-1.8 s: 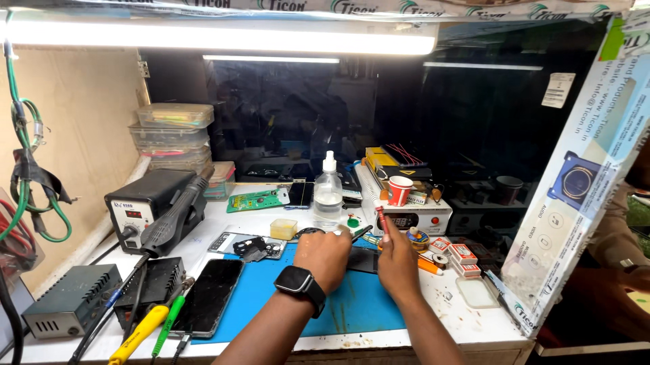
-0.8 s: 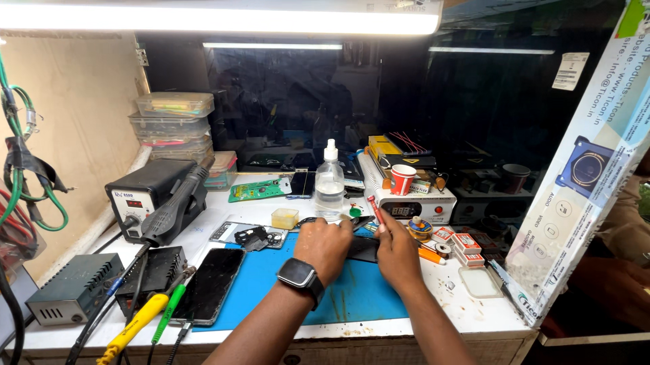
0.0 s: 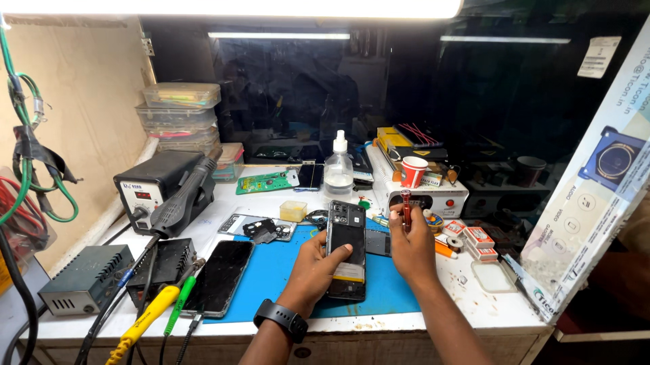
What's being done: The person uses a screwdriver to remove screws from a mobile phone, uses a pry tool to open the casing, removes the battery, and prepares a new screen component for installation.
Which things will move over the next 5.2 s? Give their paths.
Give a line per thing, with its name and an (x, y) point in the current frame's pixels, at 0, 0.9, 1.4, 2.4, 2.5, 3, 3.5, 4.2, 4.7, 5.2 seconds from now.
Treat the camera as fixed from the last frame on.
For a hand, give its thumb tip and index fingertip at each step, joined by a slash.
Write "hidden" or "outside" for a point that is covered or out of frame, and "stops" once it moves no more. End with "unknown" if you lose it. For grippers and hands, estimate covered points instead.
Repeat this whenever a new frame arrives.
black phone with back cover removed: (346, 249) (349, 264) (350, 265) (351, 264) (351, 263) (363, 207) (374, 213) (352, 254) (361, 254) (367, 241)
red precision screwdriver: (406, 211) (410, 209) (406, 209) (393, 200) (397, 205) (389, 223) (386, 231) (411, 195) (403, 218) (405, 218)
left hand: (351, 247)/(353, 237) (348, 259)/(351, 241) (350, 259)/(355, 241) (350, 260)/(353, 242) (350, 260)/(354, 243) (354, 230)/(351, 210) (353, 226)/(359, 214) (354, 247)/(359, 237) (365, 251)/(367, 231) (368, 252)/(365, 223)
right hand: (393, 213)/(393, 213) (395, 211)/(426, 198) (391, 212)/(419, 200) (379, 211)/(406, 185) (388, 209)/(416, 185) (388, 223)/(390, 218) (382, 231)/(387, 225) (419, 204)/(412, 208) (386, 215)/(386, 213) (389, 214)/(390, 210)

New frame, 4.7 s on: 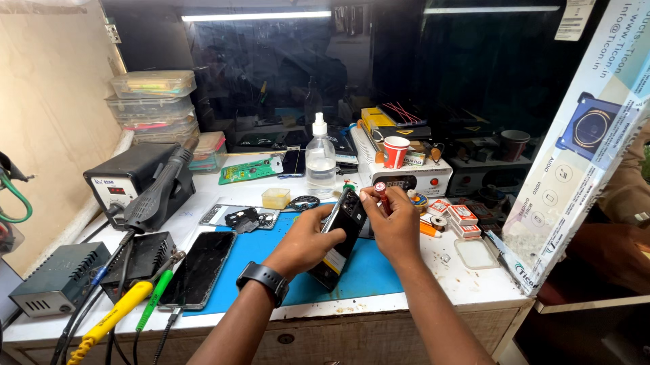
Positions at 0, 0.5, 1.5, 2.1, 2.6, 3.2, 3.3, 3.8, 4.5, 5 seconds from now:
black phone with back cover removed: (340, 238) (345, 225) (331, 218) (301, 241) (297, 240) (297, 244) stops
red precision screwdriver: (383, 199) (391, 198) (378, 199) (357, 200) (345, 202) (349, 206) (350, 206) (349, 207) (371, 238) (379, 262)
left hand: (343, 235)/(346, 214) (347, 236)/(344, 206) (333, 230)/(329, 209) (300, 236)/(305, 219) (294, 236)/(295, 217) (299, 242)/(279, 223) (299, 242)/(280, 224) (301, 245)/(285, 224) (301, 244)/(293, 225) (305, 247)/(297, 232)
right hand: (365, 196)/(366, 195) (368, 196)/(369, 191) (370, 199)/(374, 199) (369, 196)/(376, 192) (376, 195)/(376, 190) (375, 193)/(381, 190) (375, 193)/(382, 191) (374, 193)/(386, 189) (401, 237)/(406, 223) (398, 245)/(408, 234)

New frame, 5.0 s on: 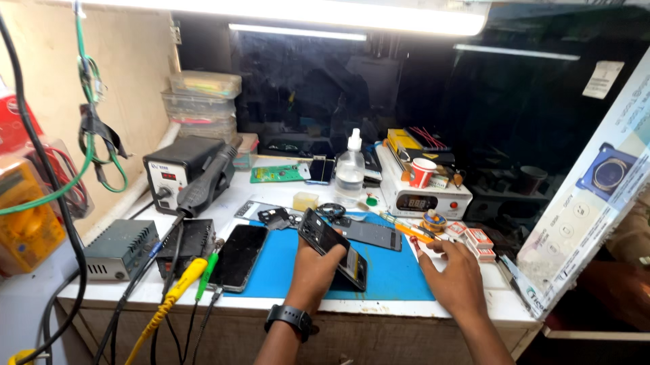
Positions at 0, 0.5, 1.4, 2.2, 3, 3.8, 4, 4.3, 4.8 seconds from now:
black phone with back cover removed: (333, 248) (339, 266) (334, 259) (303, 261) (326, 277) (316, 265) (316, 266) (315, 264) (310, 270)
gray phone back cover: (368, 233) (368, 233) (368, 233) (368, 233) (369, 235) (367, 253) (364, 249) (368, 238) (368, 238)
left hand: (343, 248)/(334, 233) (344, 258)/(339, 244) (337, 252)/(334, 238) (256, 235)/(299, 229) (310, 247)/(338, 251) (300, 243)/(328, 239) (300, 243)/(327, 238) (299, 243)/(328, 239) (293, 249)/(318, 239)
right hand: (423, 257)/(433, 249) (449, 264)/(452, 261) (467, 59)/outside (453, 248)/(455, 233) (383, 246)/(391, 211) (379, 274)/(383, 228) (374, 271)/(377, 225) (408, 238)/(417, 209) (528, 310)/(527, 305)

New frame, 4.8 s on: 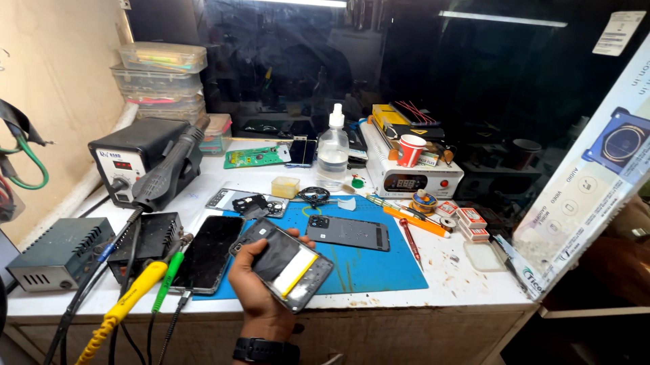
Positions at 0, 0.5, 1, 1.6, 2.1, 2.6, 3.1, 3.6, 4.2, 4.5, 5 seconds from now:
black phone with back cover removed: (281, 264) (282, 269) (287, 269) (289, 265) (254, 264) (468, 344) outside outside outside outside (411, 285)
left hand: (260, 241)/(289, 228) (257, 243)/(289, 232) (261, 242)/(296, 235) (267, 237)/(302, 228) (246, 231)/(272, 235) (467, 310)/(488, 318) outside outside outside outside/(630, 364) (413, 246)/(413, 246)
right hand: (514, 289)/(514, 283) (525, 264)/(521, 260) unknown

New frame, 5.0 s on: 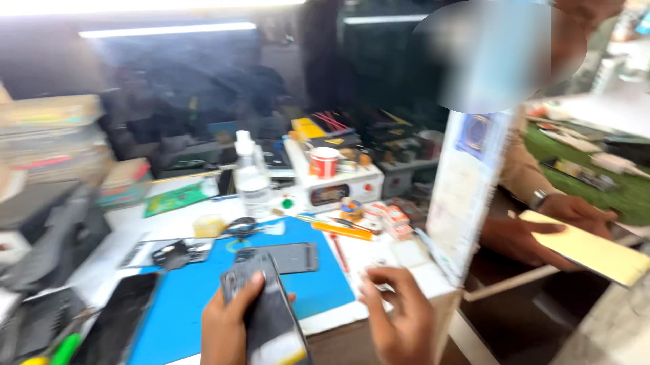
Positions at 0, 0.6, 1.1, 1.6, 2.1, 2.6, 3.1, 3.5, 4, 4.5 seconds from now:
black phone with back cover removed: (265, 316) (205, 291) (193, 289) (195, 288) (194, 290) (196, 292) (200, 291) (202, 290) (196, 290) (191, 283)
left hand: (256, 276)/(266, 272) (201, 252)/(208, 248) (187, 247)/(195, 244) (191, 248)/(195, 246) (189, 250)/(195, 248) (192, 251)/(198, 250) (197, 251)/(205, 249) (198, 252)/(207, 251) (191, 252)/(199, 250) (178, 249)/(187, 249)
right hand: (368, 290)/(371, 278) (233, 242)/(229, 240) (213, 240)/(209, 243) (217, 240)/(216, 251) (218, 237)/(214, 249) (218, 239)/(218, 249) (230, 237)/(228, 243) (236, 234)/(233, 241) (245, 225)/(239, 232) (244, 258)/(250, 249)

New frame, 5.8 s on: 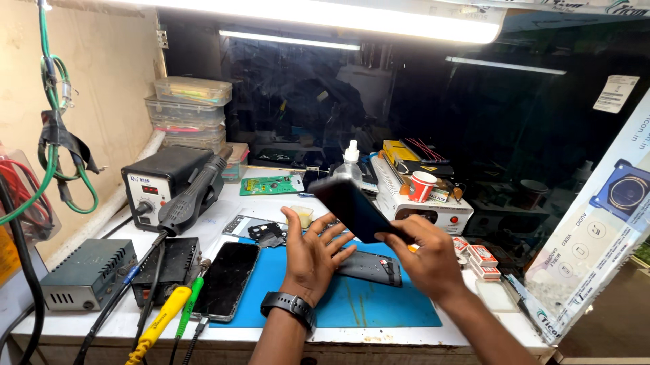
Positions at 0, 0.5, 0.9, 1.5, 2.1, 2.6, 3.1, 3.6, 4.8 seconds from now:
black phone with back cover removed: (355, 211) (324, 231) (332, 235) (331, 237) (330, 240) (331, 241) stops
left hand: (284, 209)/(332, 216) (342, 220)/(329, 218) (351, 226)/(332, 215) (355, 233)/(334, 207) (355, 235)/(334, 209) (355, 236)/(336, 210) (356, 241)/(338, 211) stops
right hand: (384, 237)/(382, 230) (348, 263)/(349, 255) (364, 268)/(356, 264) (360, 275)/(355, 270) (358, 281)/(352, 273) (358, 281)/(351, 273) (356, 288)/(350, 280) (356, 283)/(350, 278) (357, 280)/(349, 273)

